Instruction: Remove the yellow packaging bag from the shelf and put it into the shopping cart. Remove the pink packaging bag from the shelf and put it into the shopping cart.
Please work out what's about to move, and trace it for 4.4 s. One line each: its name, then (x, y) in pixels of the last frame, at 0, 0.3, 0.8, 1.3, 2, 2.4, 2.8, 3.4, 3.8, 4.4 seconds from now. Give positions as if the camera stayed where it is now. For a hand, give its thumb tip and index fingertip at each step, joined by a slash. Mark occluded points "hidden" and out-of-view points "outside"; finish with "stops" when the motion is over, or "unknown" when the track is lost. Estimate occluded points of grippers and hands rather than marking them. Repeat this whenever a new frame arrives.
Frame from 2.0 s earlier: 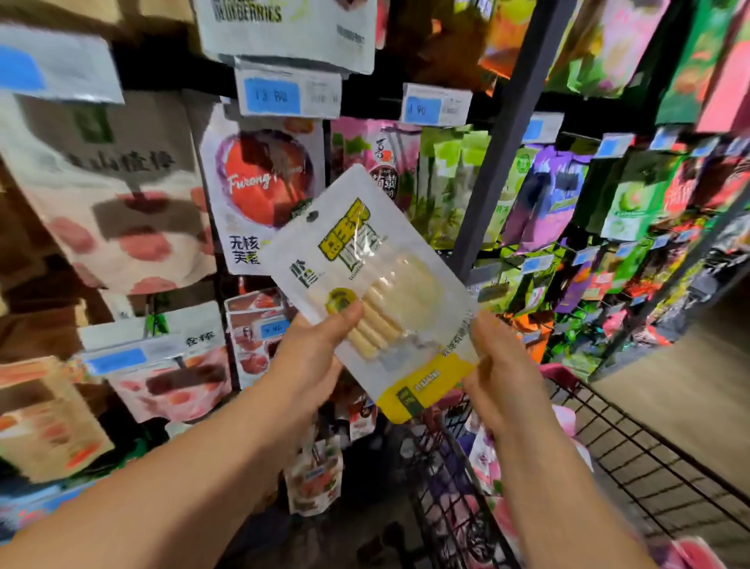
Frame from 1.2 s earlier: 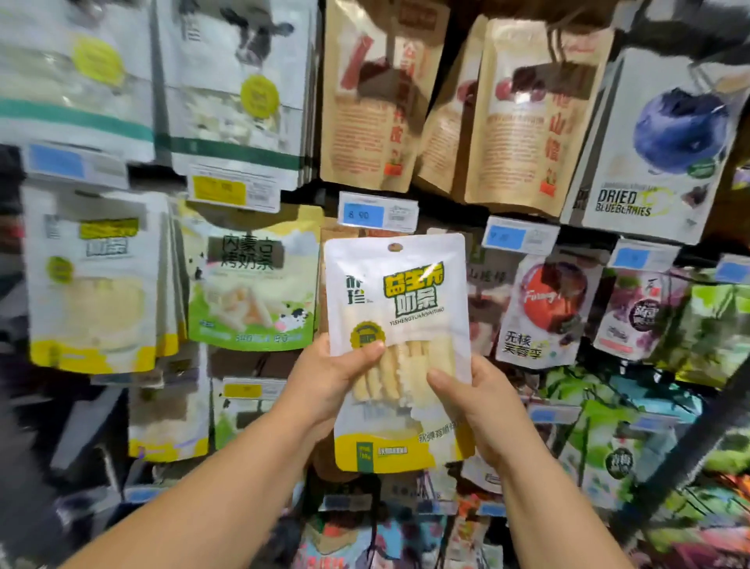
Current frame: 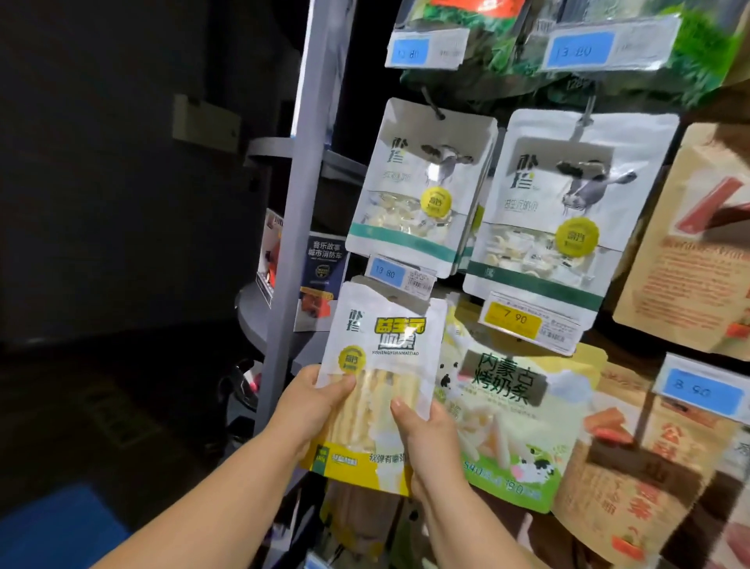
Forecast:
white and yellow milk stick bag: (375, 385) (371, 378) (376, 370) (377, 361) (372, 357) hidden hidden hidden hidden hidden
left hand: (354, 376)/(344, 374) (350, 371)/(342, 371) (354, 363)/(347, 363) (355, 351)/(335, 364) (448, 431)/(433, 415) outside unknown
right hand: (384, 398)/(394, 390) (378, 390)/(392, 388) (388, 390)/(391, 391) (378, 391)/(398, 396) (493, 463)/(486, 479) outside unknown

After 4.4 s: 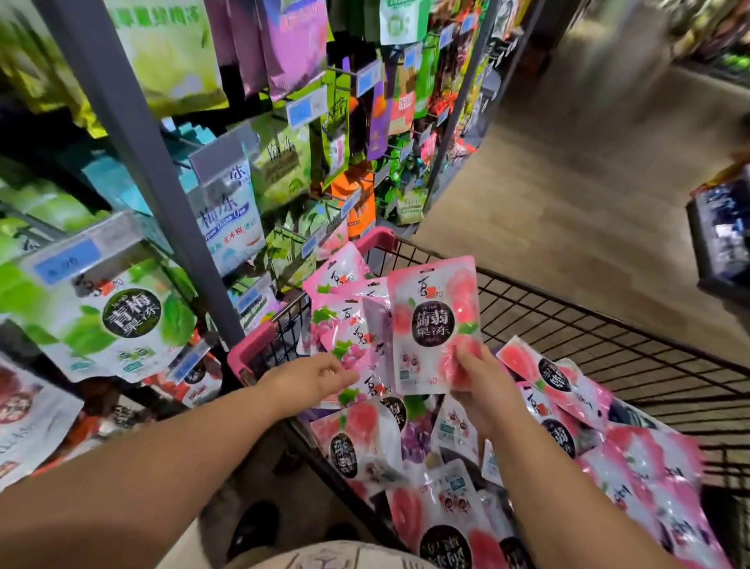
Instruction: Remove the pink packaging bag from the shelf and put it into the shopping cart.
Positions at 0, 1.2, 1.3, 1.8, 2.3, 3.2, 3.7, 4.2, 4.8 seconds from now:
pink peach jelly pouch: (434, 325) (315, 309) (316, 308) (286, 296) (223, 228) outside hidden hidden hidden
pink peach jelly pouch: (357, 448) (366, 460) (372, 450) (422, 323) (315, 211) outside hidden hidden hidden
left hand: (363, 369)/(348, 379) (326, 341)/(307, 326) (326, 340)/(307, 327) (326, 314)/(298, 307) (257, 222)/(256, 236) outside unknown
right hand: (454, 346)/(442, 336) (373, 434)/(387, 437) (385, 423)/(394, 428) (457, 327)/(446, 311) (365, 231)/(376, 228) (63, 66)/(157, 14) unknown

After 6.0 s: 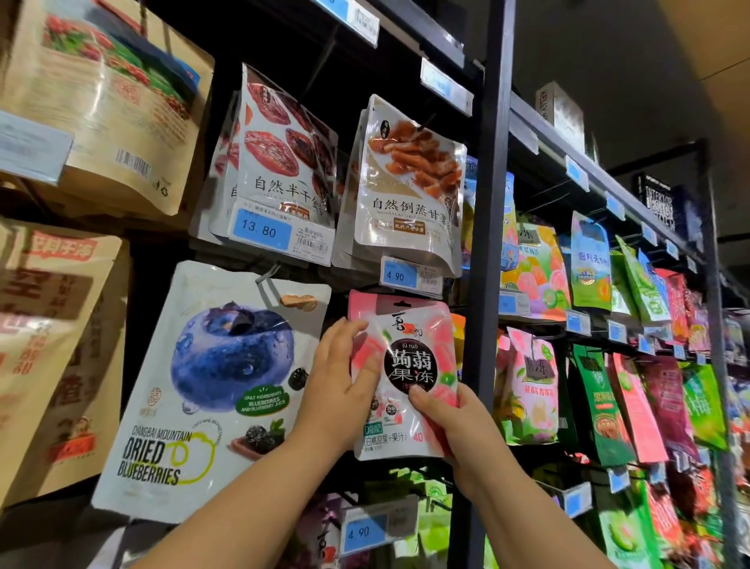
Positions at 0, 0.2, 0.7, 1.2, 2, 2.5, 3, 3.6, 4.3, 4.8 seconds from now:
pink peach jelly pouch: (405, 378) (396, 371) (381, 370) (367, 365) (361, 369) stops
left hand: (377, 350)/(370, 320) (380, 357)/(367, 320) (383, 358)/(355, 317) (373, 367)/(350, 333) outside/(479, 506) outside unknown
right hand: (407, 395)/(413, 383) (410, 376)/(404, 380) (387, 369)/(392, 382) (367, 369)/(389, 385) (540, 566)/outside unknown

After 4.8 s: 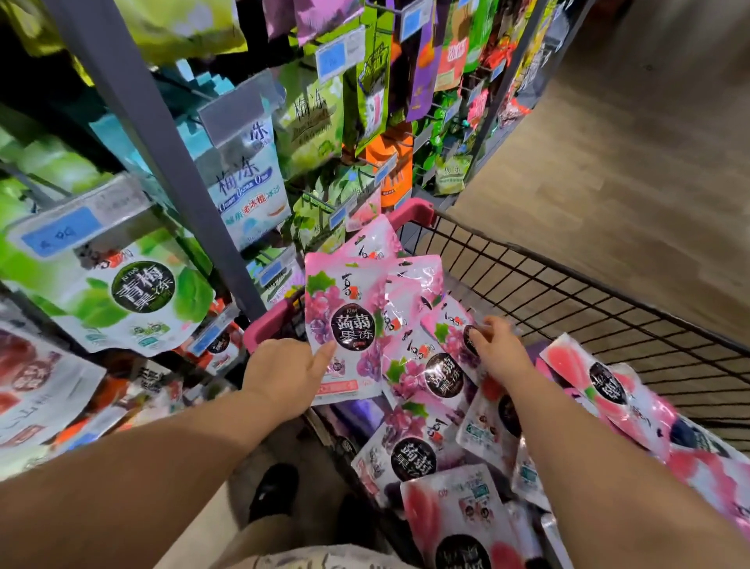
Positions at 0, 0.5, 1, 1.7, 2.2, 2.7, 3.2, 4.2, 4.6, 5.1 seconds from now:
pink grape jelly pouch: (348, 326) (350, 327) (351, 327) (330, 301) (26, 263) hidden hidden hidden hidden hidden
pink grape jelly pouch: (459, 333) (460, 339) (454, 355) (434, 274) (247, 219) outside outside outside outside outside
left hand: (335, 336)/(299, 377) (333, 338)/(297, 376) (333, 337)/(298, 377) (326, 317)/(298, 360) (113, 272)/(122, 314) outside outside outside unknown
right hand: (469, 330)/(482, 323) (447, 341)/(485, 335) (469, 381)/(483, 349) (438, 281)/(447, 285) (251, 275)/(292, 208) outside/(38, 17) outside outside outside outside

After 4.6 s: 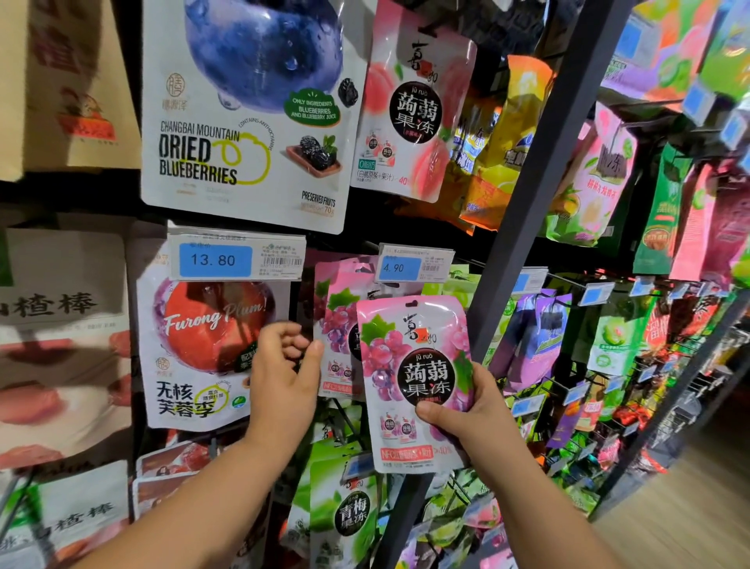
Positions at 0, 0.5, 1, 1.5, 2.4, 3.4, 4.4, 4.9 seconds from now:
pink grape jelly pouch: (420, 381) (397, 360) (375, 354) (361, 337) (336, 316) stops
left hand: (317, 340)/(304, 332) (397, 399)/(378, 366) (363, 379)/(352, 361) (349, 356)/(332, 340) (455, 565)/outside outside outside outside
right hand: (415, 414)/(440, 365) (386, 389)/(415, 345) (400, 347)/(395, 356) (371, 331)/(384, 339) (492, 544)/(491, 551) outside outside outside

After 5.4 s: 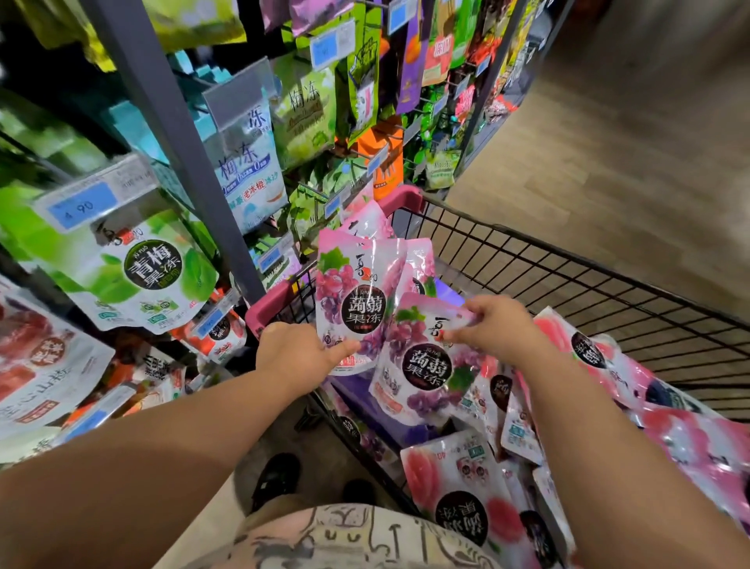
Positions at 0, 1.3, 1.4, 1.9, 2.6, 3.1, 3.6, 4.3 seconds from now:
pink grape jelly pouch: (359, 304) (360, 302) (359, 304) (330, 275) (66, 141) outside hidden outside
pink grape jelly pouch: (425, 363) (472, 316) (472, 313) (474, 254) (261, 109) outside outside outside
left hand: (361, 343)/(308, 361) (362, 346)/(306, 363) (363, 347)/(306, 362) (352, 310)/(326, 332) (137, 213)/(149, 255) outside outside outside
right hand: (439, 337)/(462, 333) (457, 353)/(476, 335) (460, 347)/(476, 338) (474, 290)/(459, 293) (281, 221)/(297, 176) (108, 140)/(162, 68) (63, 133)/(116, 54) (106, 141)/(132, 46)

